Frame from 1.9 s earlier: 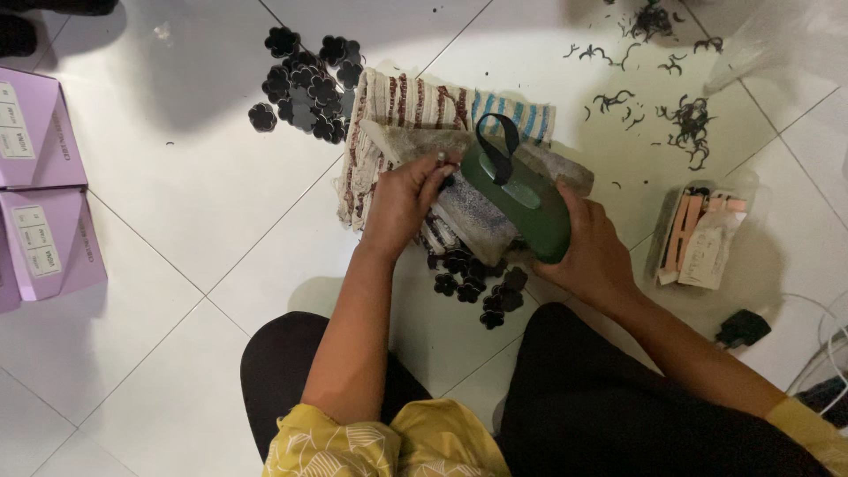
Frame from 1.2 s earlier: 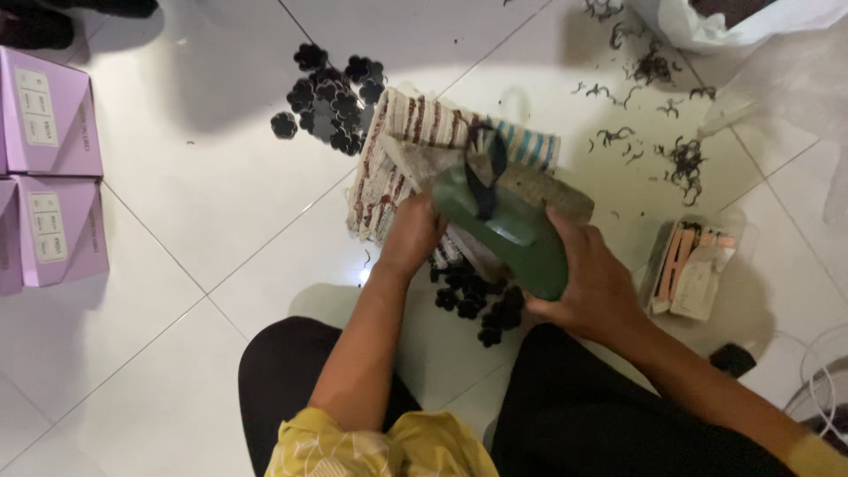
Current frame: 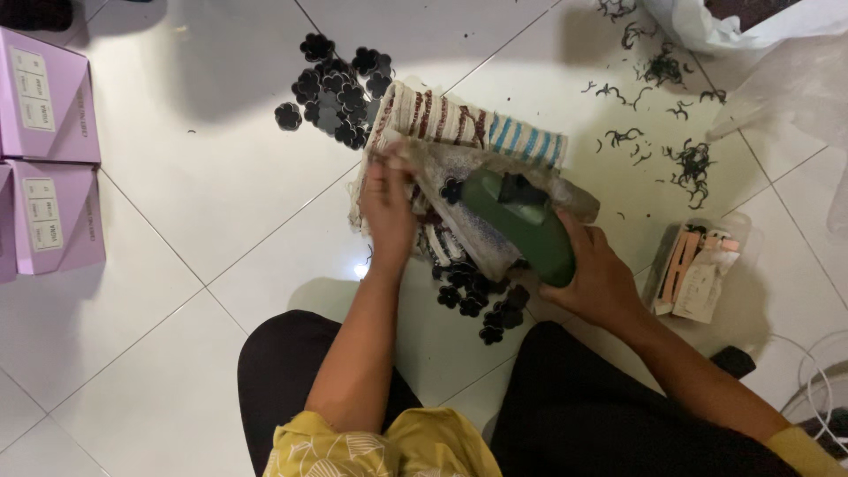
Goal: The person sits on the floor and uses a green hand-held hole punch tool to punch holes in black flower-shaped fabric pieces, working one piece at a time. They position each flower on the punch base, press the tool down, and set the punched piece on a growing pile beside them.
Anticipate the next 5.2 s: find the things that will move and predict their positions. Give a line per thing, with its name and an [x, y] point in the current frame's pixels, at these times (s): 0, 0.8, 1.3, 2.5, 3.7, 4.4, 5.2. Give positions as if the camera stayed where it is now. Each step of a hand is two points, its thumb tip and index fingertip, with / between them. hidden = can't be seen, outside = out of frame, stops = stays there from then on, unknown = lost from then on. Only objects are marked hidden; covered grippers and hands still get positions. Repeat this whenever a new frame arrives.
green block with black strap: [521, 225] [537, 209] [534, 213] [524, 213] [526, 213] [503, 220] [593, 191]
thin metal punch: [386, 158] [415, 170] [329, 128] [435, 154] [455, 168] [462, 172] [470, 177]
black fabric flower: hidden hidden [350, 135] [454, 188] stops
left hand: [394, 160]/[404, 147] [431, 170]/[436, 166] [349, 126]/[339, 130] [445, 160]/[454, 139] [458, 188]/[466, 171] [461, 198]/[464, 182] [462, 200]/[471, 179]
right hand: [540, 291]/[561, 210] [545, 272]/[575, 194] [544, 276]/[575, 201] [537, 279]/[571, 203] [531, 280]/[574, 203] [528, 289]/[564, 209] [573, 300]/[603, 223]

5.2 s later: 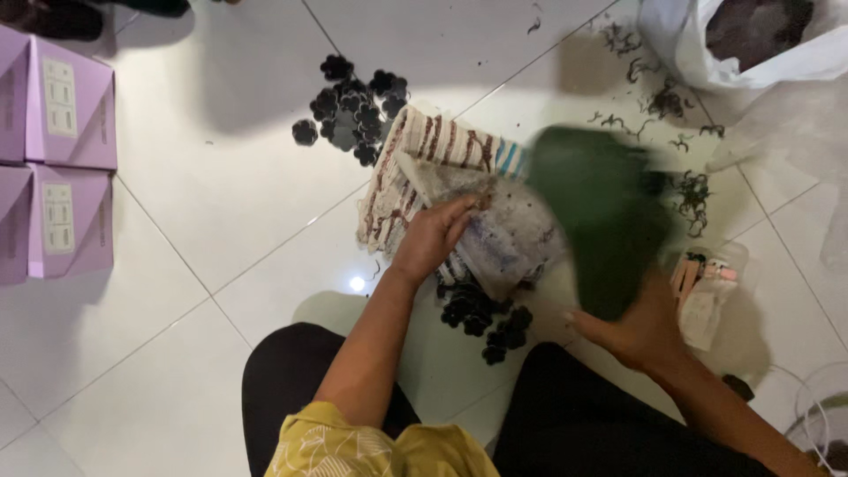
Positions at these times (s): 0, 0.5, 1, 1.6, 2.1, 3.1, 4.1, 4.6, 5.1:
green block with black strap: [603, 219] [567, 246] [525, 253] [551, 240] [553, 238] [542, 241] [543, 242] [543, 241] [748, 346]
thin metal punch: [482, 199] [483, 198] [387, 171] [448, 189] [358, 153] [440, 170] [449, 184] [466, 203] [471, 202]
black fabric flower: [466, 208] [466, 208] [466, 208] [469, 206] [421, 396] stops
black fabric flower: hidden hidden hidden hidden [373, 151] [458, 214] [458, 214] [458, 214] hidden
left hand: [474, 220]/[483, 200] [474, 215]/[480, 196] [403, 165]/[423, 163] [461, 205]/[456, 199] [380, 156]/[359, 149] [452, 181]/[458, 169] [454, 197]/[462, 183] [461, 216]/[466, 199] [464, 218]/[469, 201]
right hand: [581, 325]/[612, 250] [554, 317]/[598, 252] [538, 318]/[567, 241] [554, 303]/[595, 225] [556, 300]/[596, 228] [548, 304]/[588, 235] [546, 308]/[588, 237] [535, 306]/[590, 234] [637, 359]/[663, 343]

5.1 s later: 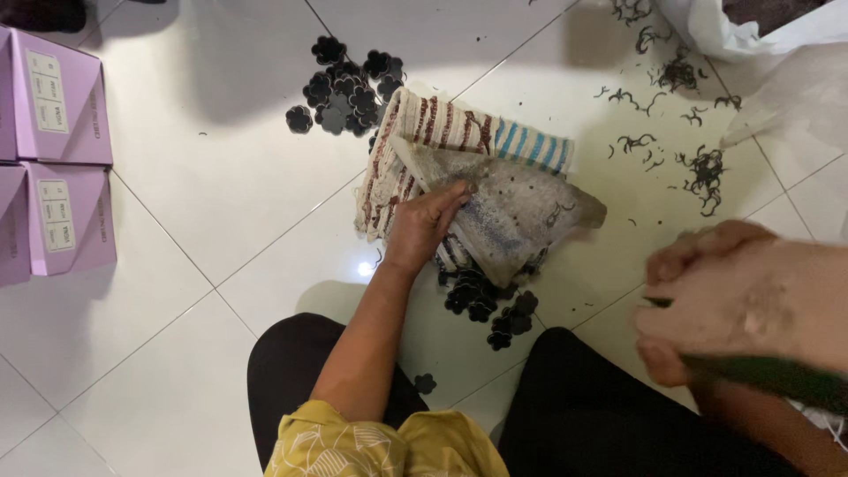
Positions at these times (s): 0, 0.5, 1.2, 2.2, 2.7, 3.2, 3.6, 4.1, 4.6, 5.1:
green block with black strap: [755, 325] [735, 226] [745, 305] [545, 224] [555, 221] [556, 219] [552, 222] [534, 221] [539, 219] [543, 222]
thin metal punch: [469, 187] [473, 189] [473, 187] [449, 184] [462, 217] [366, 95] [411, 140] [427, 155] [427, 167] [436, 172]
black fabric flower: hidden hidden hidden [461, 197] [479, 264] hidden hidden hidden hidden hidden
black fabric flower: hidden hidden hidden hidden hidden [371, 103] [431, 162] [450, 197] stops
left hand: [462, 203]/[467, 186] [464, 203]/[467, 186] [467, 202]/[471, 185] [446, 196]/[444, 176] [471, 229]/[471, 218] [378, 104]/[359, 83] [426, 147]/[421, 152] [436, 165]/[442, 158] [436, 175]/[440, 160] [441, 182]/[446, 166]
right hand: [641, 340]/[668, 323] [593, 319]/[627, 251] [573, 304]/[614, 233] [551, 291]/[590, 214] [561, 283]/[600, 204] [560, 282]/[603, 208] [554, 283]/[600, 211] [534, 282]/[580, 212] [536, 281]/[587, 208] [536, 282]/[590, 212]

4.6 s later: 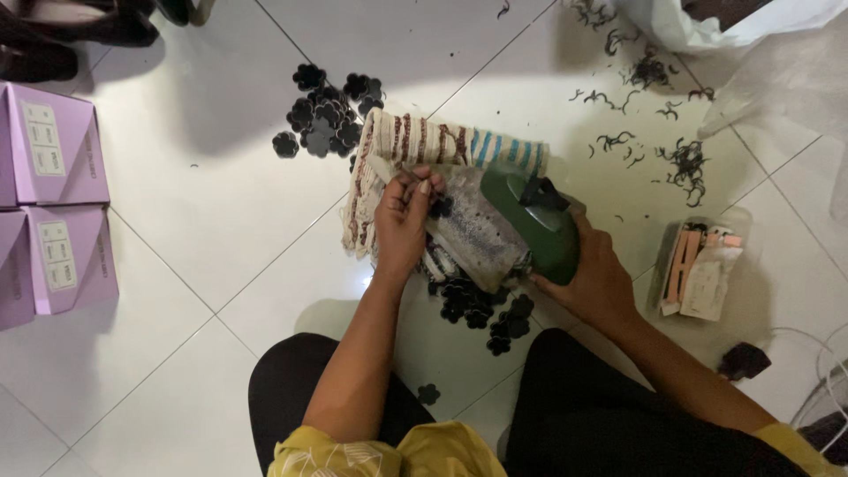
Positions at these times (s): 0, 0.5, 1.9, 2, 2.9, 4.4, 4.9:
green block with black strap: [531, 221] [535, 224] [511, 233] [540, 220] [515, 218] [511, 201] [511, 201]
thin metal punch: [416, 179] [425, 183] hidden hidden hidden [430, 206] [459, 235]
black fabric flower: [440, 207] [440, 207] hidden hidden hidden [460, 233] [498, 238]
left hand: [425, 186]/[428, 171] [431, 193]/[434, 177] [455, 214]/[459, 197] [457, 212]/[460, 198] [462, 208]/[462, 190] [426, 212]/[442, 193] [464, 239]/[468, 221]
right hand: [534, 283]/[578, 207] [533, 284]/[581, 210] [545, 305]/[568, 220] [575, 315]/[585, 242] [544, 293]/[569, 225] [517, 276]/[530, 231] [504, 250]/[499, 224]

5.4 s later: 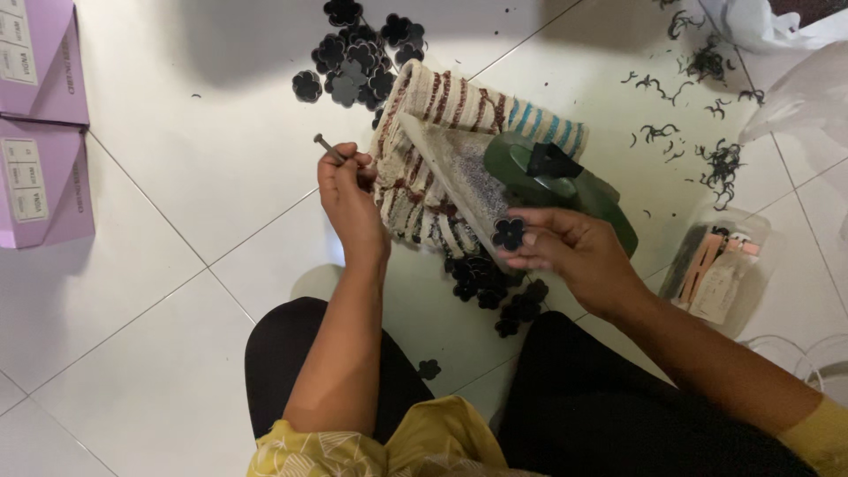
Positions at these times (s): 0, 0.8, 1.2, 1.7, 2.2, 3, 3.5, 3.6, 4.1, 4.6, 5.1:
green block with black strap: [556, 186] [552, 194] [542, 187] [539, 185] [538, 186] [540, 187] [539, 188] [540, 188] [667, 184] [599, 198] [548, 214]
thin metal punch: [331, 150] [318, 93] [445, 163] [424, 158] [449, 160] [458, 164] [472, 176] [468, 183] [479, 190] [479, 186] [466, 178]
black fabric flower: hidden [331, 101] [450, 168] [468, 194] stops
left hand: [350, 161]/[354, 151] [345, 103]/[327, 94] [452, 177]/[452, 167] [443, 166]/[440, 151] [458, 167]/[457, 164] [465, 176]/[464, 173] [470, 194]/[471, 178] stops
right hand: [527, 240]/[511, 217] [570, 246]/[615, 191] [542, 242]/[591, 173] [537, 240]/[587, 174] [540, 241]/[586, 174] [537, 243]/[590, 176] [536, 257]/[590, 176] [537, 258]/[591, 175] [612, 300]/[648, 232] [588, 298]/[623, 225] [561, 292]/[602, 214]

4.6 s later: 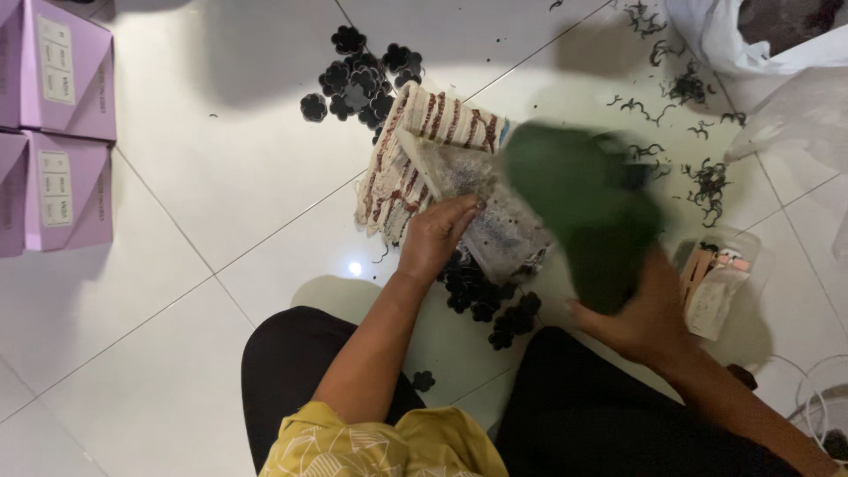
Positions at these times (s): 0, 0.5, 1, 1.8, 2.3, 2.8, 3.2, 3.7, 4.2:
green block with black strap: [586, 212] [539, 228] [527, 239] [547, 220] [556, 220] [551, 222] [542, 221] stops
thin metal punch: [477, 203] [464, 195] [451, 187] [457, 200] [298, 113] [356, 136] [450, 174] stops
black fabric flower: [464, 210] [464, 210] [464, 210] [457, 211] [399, 325] stops
black fabric flower: [313, 107] [313, 107] [313, 107] [313, 107] [317, 108] [371, 132] [472, 206] stops
left hand: [475, 214]/[475, 202] [472, 213]/[471, 201] [454, 192]/[460, 188] [475, 217]/[477, 209] [325, 107]/[301, 100] [382, 142]/[382, 140] [472, 193]/[454, 169] [462, 189]/[468, 172] [460, 188]/[465, 174]
right hand: [583, 314]/[615, 241] [557, 308]/[596, 231] [552, 306]/[578, 230] [554, 283]/[594, 210] [557, 281]/[599, 208] [553, 281]/[597, 211] [548, 282]/[591, 211] stops

